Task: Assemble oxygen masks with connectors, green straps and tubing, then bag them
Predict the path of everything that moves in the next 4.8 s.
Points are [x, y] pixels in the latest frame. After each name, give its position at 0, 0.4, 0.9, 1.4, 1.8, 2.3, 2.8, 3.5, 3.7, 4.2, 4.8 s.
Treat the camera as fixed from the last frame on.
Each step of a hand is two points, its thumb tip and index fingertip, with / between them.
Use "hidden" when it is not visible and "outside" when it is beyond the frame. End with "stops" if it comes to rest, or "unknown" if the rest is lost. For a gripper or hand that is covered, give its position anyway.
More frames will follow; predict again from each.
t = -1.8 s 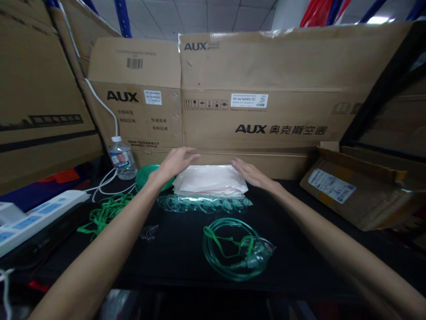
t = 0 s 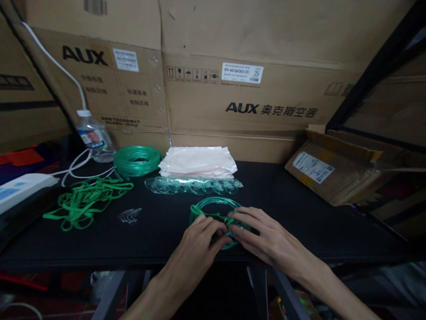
coil of green tubing: [218, 220] [218, 219] [218, 219] [218, 219] [219, 219] [219, 219] [218, 219] [225, 220] [222, 224] [203, 212] [136, 150]
clear green oxygen mask: [238, 224] [240, 225] [239, 222] [239, 222] [239, 223] [239, 222] [241, 220] [296, 218] [301, 223] stops
green elastic strap: [213, 216] [215, 216] [214, 215] [214, 214] [215, 214] [215, 214] [219, 214] [279, 219] [288, 241] [285, 235] [283, 235]
left hand: [228, 240]/[227, 237] [227, 237]/[228, 238] [226, 233]/[223, 234] [224, 236]/[228, 232] [226, 236]/[229, 233] [226, 234]/[229, 235] [223, 232]/[229, 231] [207, 225]/[210, 210] [215, 262]/[218, 237] [182, 202]/[187, 202] [125, 137]/[122, 138]
right hand: [241, 239]/[229, 230] [239, 236]/[230, 227] [238, 232]/[226, 225] [235, 235]/[228, 229] [236, 234]/[228, 228] [236, 233]/[229, 228] [243, 225]/[234, 223] [299, 205]/[290, 202] [300, 201]/[295, 207] [300, 207]/[297, 204] [297, 205]/[294, 203]

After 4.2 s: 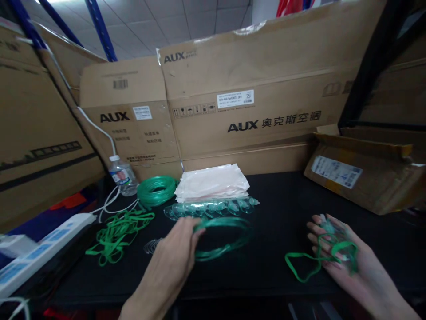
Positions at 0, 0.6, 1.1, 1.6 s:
coil of green tubing: [218, 238] [155, 181] [153, 188] [153, 188]
clear green oxygen mask: [337, 244] [334, 242] [282, 238] [247, 252]
green elastic strap: [318, 259] [316, 259] [263, 247] [228, 247]
left hand: [196, 230]/[202, 229] [145, 172]/[143, 173] [173, 180]/[173, 176] [240, 257]/[241, 260]
right hand: [325, 223]/[322, 219] [322, 221]/[319, 219] [288, 220]/[270, 217] [245, 252]/[245, 236]

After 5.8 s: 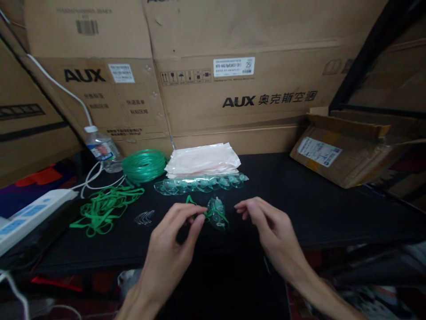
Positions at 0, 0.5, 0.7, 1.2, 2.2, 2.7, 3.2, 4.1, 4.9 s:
clear green oxygen mask: hidden [218, 211] [214, 215] [213, 213] [223, 204] [226, 207] [235, 206] [230, 207] [226, 220]
green elastic strap: hidden [205, 214] [208, 214] [211, 214] [210, 209] [215, 219] [222, 218] [102, 204] [114, 207]
right hand: [245, 204]/[238, 208] [217, 220]/[218, 202] [222, 219]/[215, 216] [226, 214]/[218, 214] [235, 211]/[227, 201] [222, 217]/[222, 195] [227, 210]/[230, 190] [224, 213]/[227, 191] [231, 222]/[225, 192]

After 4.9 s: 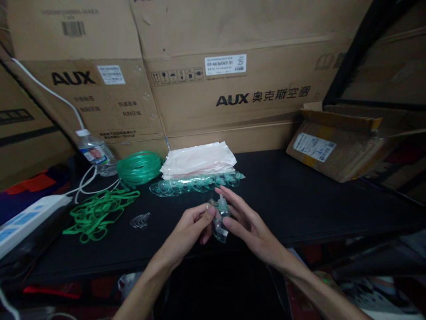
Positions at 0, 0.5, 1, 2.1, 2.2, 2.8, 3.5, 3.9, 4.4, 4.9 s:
clear green oxygen mask: [220, 219] [222, 207] [221, 210] [227, 216] [229, 213] [228, 215] [230, 223] [231, 221] stops
metal nose clip: [224, 234] [212, 210] [213, 208] [217, 214] [220, 210] [219, 210] [222, 215] [219, 214] [216, 215] [206, 210]
left hand: [216, 206]/[216, 224] [210, 205]/[219, 209] [211, 208]/[215, 203] [218, 216]/[214, 209] [217, 214]/[214, 212] [220, 216]/[222, 220] [220, 219]/[223, 209] [221, 221]/[223, 208] [221, 222]/[221, 210] [210, 218]/[210, 205]
right hand: [225, 221]/[219, 191] [224, 214]/[225, 198] [221, 213]/[220, 200] [221, 217]/[222, 211] [224, 214]/[221, 204] [224, 214]/[217, 206] [226, 211]/[219, 211] [225, 217]/[217, 206] [224, 219]/[221, 212] [225, 220]/[221, 212]

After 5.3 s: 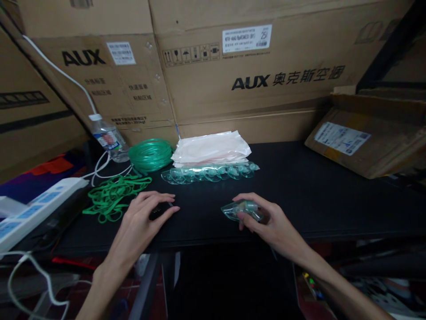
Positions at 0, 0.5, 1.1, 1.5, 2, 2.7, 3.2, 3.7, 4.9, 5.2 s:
clear green oxygen mask: [242, 211] [240, 212] [236, 209] [228, 205] [233, 201] [259, 162] [256, 166] [255, 168] [258, 166] [261, 171]
left hand: [179, 211]/[174, 203] [171, 211]/[170, 194] [214, 205]/[218, 212] [229, 199]/[230, 202] [235, 199]/[236, 200] [245, 167]/[246, 162] [245, 169]/[247, 163] [243, 169]/[245, 163] [200, 174]/[202, 165] [201, 175]/[203, 166]
right hand: [238, 213]/[232, 202] [237, 216]/[231, 204] [234, 220]/[229, 197] [237, 208]/[229, 196] [245, 201]/[239, 192] [266, 157]/[265, 156] [262, 160]/[259, 161] [259, 161]/[255, 164] [213, 180]/[205, 164] [210, 182]/[204, 164]

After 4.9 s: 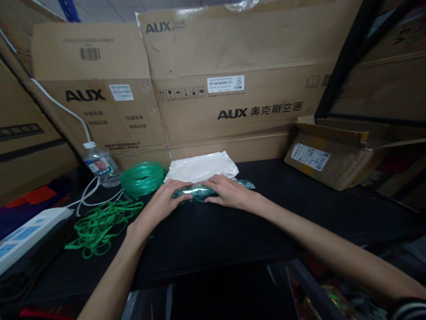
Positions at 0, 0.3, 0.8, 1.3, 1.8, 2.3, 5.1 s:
clear green oxygen mask: [245, 186] [248, 190] [250, 191] [261, 194] [242, 203] [242, 201] [220, 201]
row of nested green masks: [213, 190] [215, 192] [218, 193] [236, 198] [219, 206] [214, 207] [194, 204]
left hand: [193, 196]/[194, 187] [193, 197]/[196, 188] [193, 197]/[196, 187] [194, 195]/[196, 187] [166, 197]/[166, 187] [185, 220]/[162, 195] unknown
right hand: [205, 201]/[197, 186] [203, 204]/[196, 186] [204, 200]/[199, 185] [215, 212]/[209, 196] [222, 210]/[217, 186] [242, 208]/[237, 194] [258, 183]/[247, 175]

